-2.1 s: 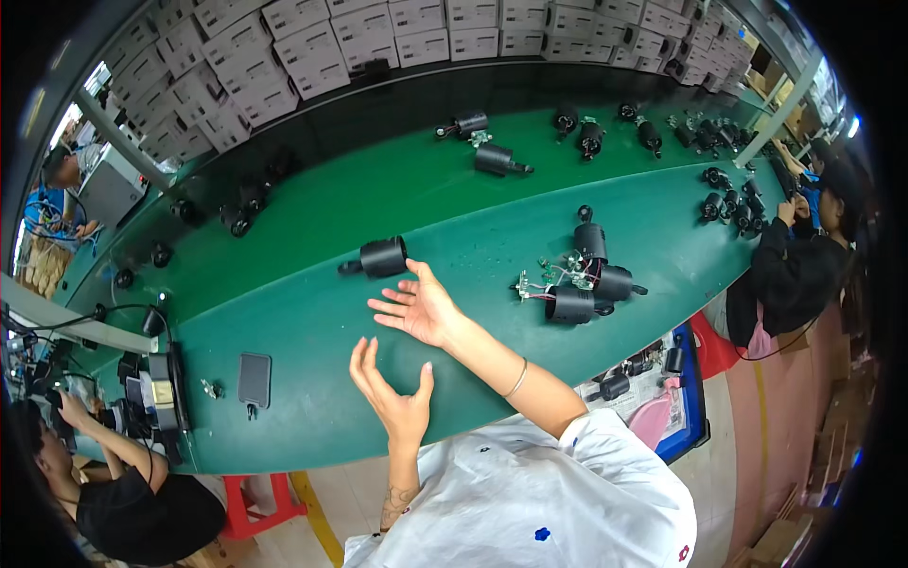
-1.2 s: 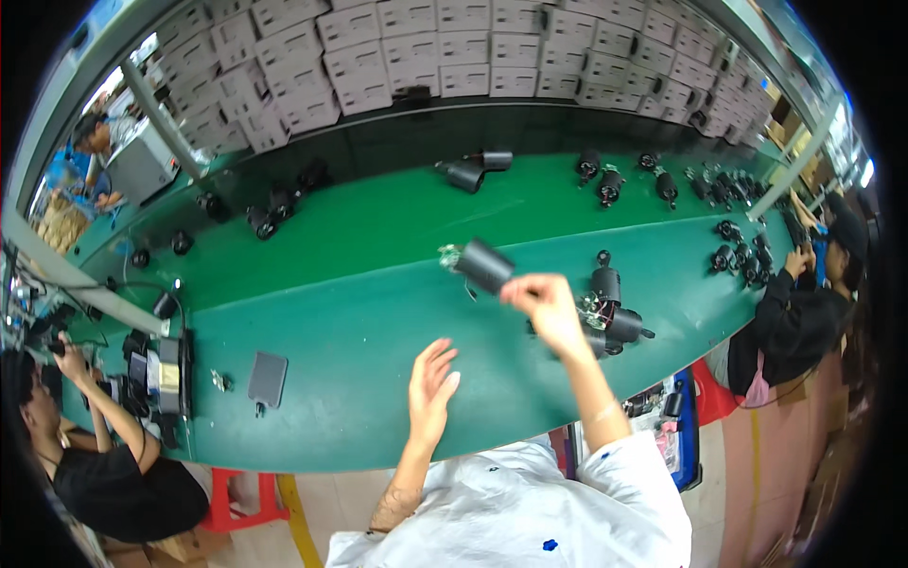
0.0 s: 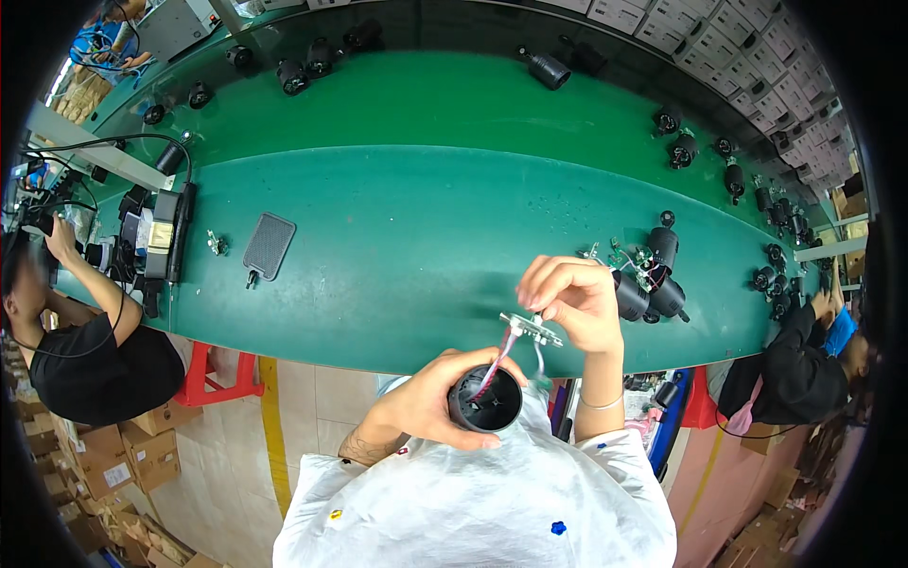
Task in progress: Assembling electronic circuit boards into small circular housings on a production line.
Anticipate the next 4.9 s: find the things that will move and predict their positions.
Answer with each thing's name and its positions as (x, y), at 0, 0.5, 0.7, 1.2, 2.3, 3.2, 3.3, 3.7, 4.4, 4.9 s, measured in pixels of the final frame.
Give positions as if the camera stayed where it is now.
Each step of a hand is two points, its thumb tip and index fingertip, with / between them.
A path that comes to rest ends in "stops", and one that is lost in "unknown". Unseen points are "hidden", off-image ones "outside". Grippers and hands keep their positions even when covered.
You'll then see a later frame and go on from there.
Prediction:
black cylindrical housing with circuit board: (485, 399) (506, 390) (510, 414) (492, 379) (483, 357) (486, 347) (484, 346) (475, 339) (477, 327) (475, 330)
left hand: (494, 444)/(515, 385) (509, 413)/(518, 362) (515, 443)/(541, 389) (506, 419)/(517, 344) (497, 385)/(489, 322) (505, 343)/(484, 288) (502, 340)/(468, 281) (498, 327)/(450, 280) (488, 315)/(455, 267) (486, 319)/(445, 273)
right hand: (529, 312)/(529, 308) (509, 313)/(547, 324) (478, 342)/(507, 339) (499, 304)/(494, 287) (497, 339)/(501, 329) (486, 366)/(492, 354) (482, 367)/(484, 359) (478, 361)/(467, 355) (475, 331)/(480, 313) (454, 352)/(462, 308)

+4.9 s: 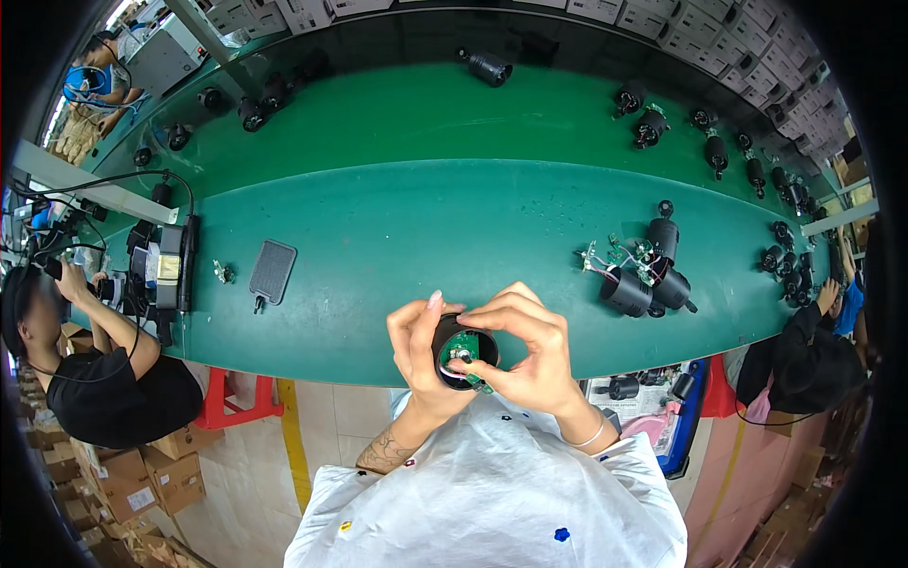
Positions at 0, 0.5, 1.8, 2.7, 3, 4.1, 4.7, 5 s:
black cylindrical housing with circuit board: (464, 352) (467, 357) (465, 358) (453, 342) (450, 341) (488, 246) (379, 107) (379, 107)
black cylindrical housing with circuit board: (650, 128) (650, 128) (650, 128) (650, 128) (650, 128) (650, 128) (650, 128) (701, 149)
left hand: (488, 333)/(441, 294) (489, 333)/(434, 283) (497, 352)/(467, 328) (483, 340)/(453, 331) (488, 344)/(457, 329) (480, 314)/(443, 272) (466, 324)/(437, 284) (454, 318)/(427, 283)
right hand: (457, 368)/(461, 325) (457, 367)/(456, 323) (471, 365)/(474, 353) (447, 363)/(480, 295) (449, 365)/(484, 291) (485, 239)/(478, 235) (586, 122)/(602, 120) (602, 135)/(604, 130)

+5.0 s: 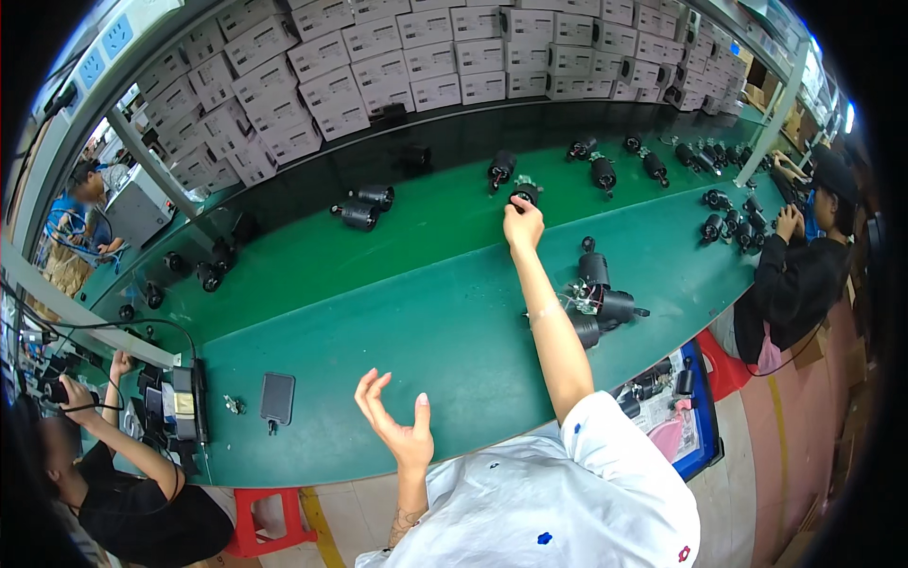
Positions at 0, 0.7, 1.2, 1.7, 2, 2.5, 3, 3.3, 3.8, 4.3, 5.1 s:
black cylindrical housing with circuit board: (522, 200) (402, 384) (441, 428) (432, 432) (429, 423) (462, 434) (438, 407) (427, 411) (432, 402) (429, 403) (420, 402)
left hand: (422, 397)/(392, 375) (433, 399)/(414, 361) (481, 471)/(474, 407) (470, 483)/(477, 416) (465, 476)/(476, 423) (503, 461)/(489, 410) (486, 441)/(461, 394) (472, 451)/(451, 389) (489, 429)/(446, 376) (492, 420)/(453, 359) (472, 404)/(410, 368)
right hand: (509, 209)/(511, 204) (476, 433)/(465, 430) (468, 366)/(449, 347) (464, 388)/(465, 377) (475, 367)/(481, 367) (449, 396)/(470, 404) (468, 366)/(465, 353) (470, 376)/(468, 366) (458, 401)/(457, 391) (460, 412)/(459, 402) (458, 421)/(450, 422)

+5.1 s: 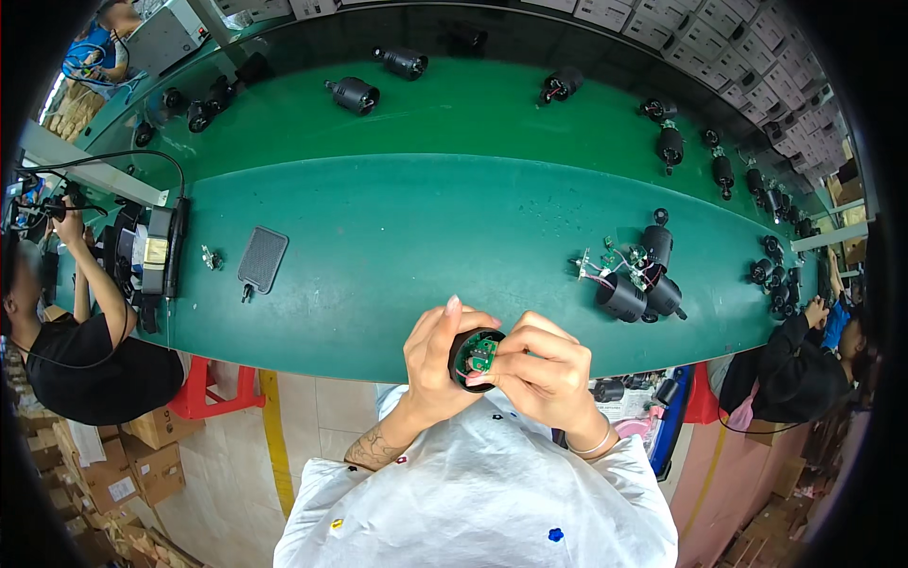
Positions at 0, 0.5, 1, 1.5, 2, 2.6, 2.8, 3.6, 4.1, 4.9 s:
black cylindrical housing with circuit board: (478, 359) (474, 352) (479, 355) (480, 359) (480, 353) (488, 333) (479, 333) (480, 349) (482, 344) (481, 340)
left hand: (502, 348)/(459, 290) (491, 339)/(466, 284) (487, 343)/(470, 293) (488, 342)/(447, 298) (496, 344)/(432, 278) (486, 333)/(455, 276) (484, 337)/(460, 289) (487, 337)/(459, 314) (482, 334)/(459, 319) (481, 336)/(458, 309)
right hand: (486, 369)/(479, 370) (476, 358)/(472, 357) (468, 366)/(476, 349) (460, 369)/(459, 326) (467, 357)/(466, 321) (484, 346)/(483, 333) (472, 343)/(473, 335) (454, 359)/(460, 354) (451, 360)/(466, 284) (449, 371)/(478, 291)

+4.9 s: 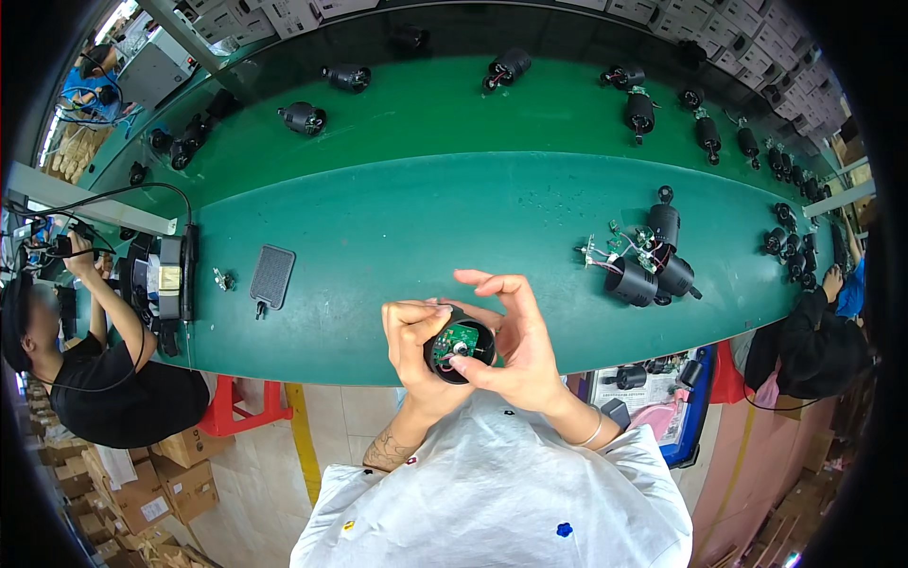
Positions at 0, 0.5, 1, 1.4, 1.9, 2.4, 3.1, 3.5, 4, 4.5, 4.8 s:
black cylindrical housing with circuit board: (460, 346) (454, 265) (336, 74) stops
black cylindrical housing with circuit board: (631, 281) (631, 281) (631, 281) (637, 287) (513, 340) (512, 393) (498, 395) (490, 411) (502, 372) (507, 368) (503, 376)
left hand: (482, 336)/(453, 312) (478, 296)/(439, 259) (475, 298)/(451, 271) (507, 308)/(498, 282) (539, 368)/(523, 297) (518, 413)/(544, 360) (508, 432)/(510, 352) (463, 460)/(523, 394) (532, 411)/(511, 323) (511, 414)/(513, 337) (526, 417)/(524, 323)
right hand: (452, 373)/(474, 291) (471, 265)/(473, 260) (528, 211)/(541, 190) (628, 302)/(637, 257) (560, 333)/(566, 276) (544, 307)/(535, 305) (562, 335)/(570, 323) (580, 360)/(589, 351) (542, 310)/(545, 290) (541, 341)/(548, 336) (535, 358)/(537, 352)

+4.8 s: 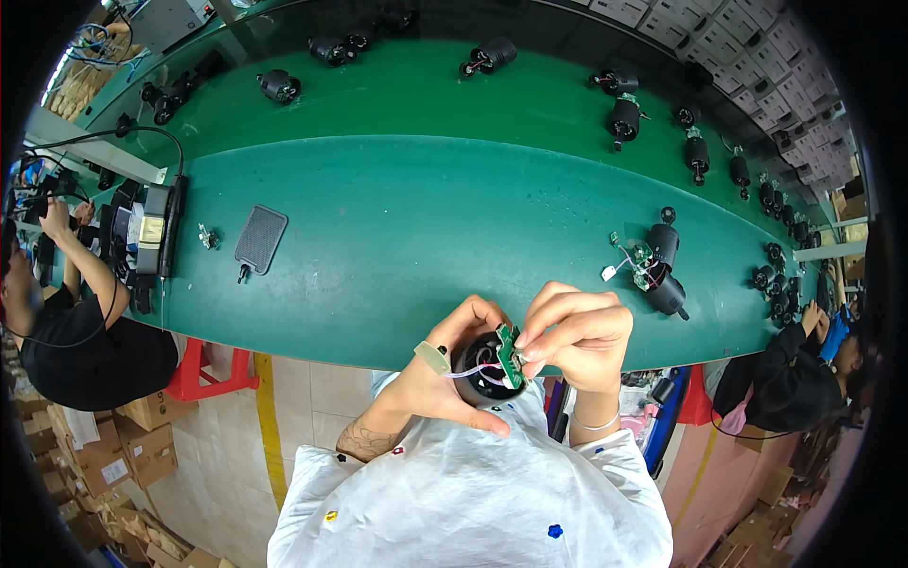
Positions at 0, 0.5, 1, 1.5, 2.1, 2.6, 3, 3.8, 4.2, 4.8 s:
black cylindrical housing with circuit board: (487, 372) (475, 360) (479, 369) (477, 375) (472, 381) (474, 373) (477, 364) (467, 327) (460, 340) (463, 345)
left hand: (506, 417)/(515, 321) (509, 396)/(508, 338) (507, 371)/(513, 337) (496, 380)/(506, 344) (500, 373)/(485, 273) (493, 375)/(495, 268) (499, 377)/(479, 252) (500, 348)/(466, 250) (494, 340)/(474, 289) (492, 334)/(464, 304)
right hand: (525, 359)/(530, 353) (517, 357)/(518, 352) (501, 380)/(493, 379) (501, 376)/(485, 383) (480, 367)/(469, 333) (477, 373)/(458, 343) (479, 375)/(456, 333) (477, 351)/(489, 332) (469, 347)/(474, 336) (450, 356)/(453, 347)

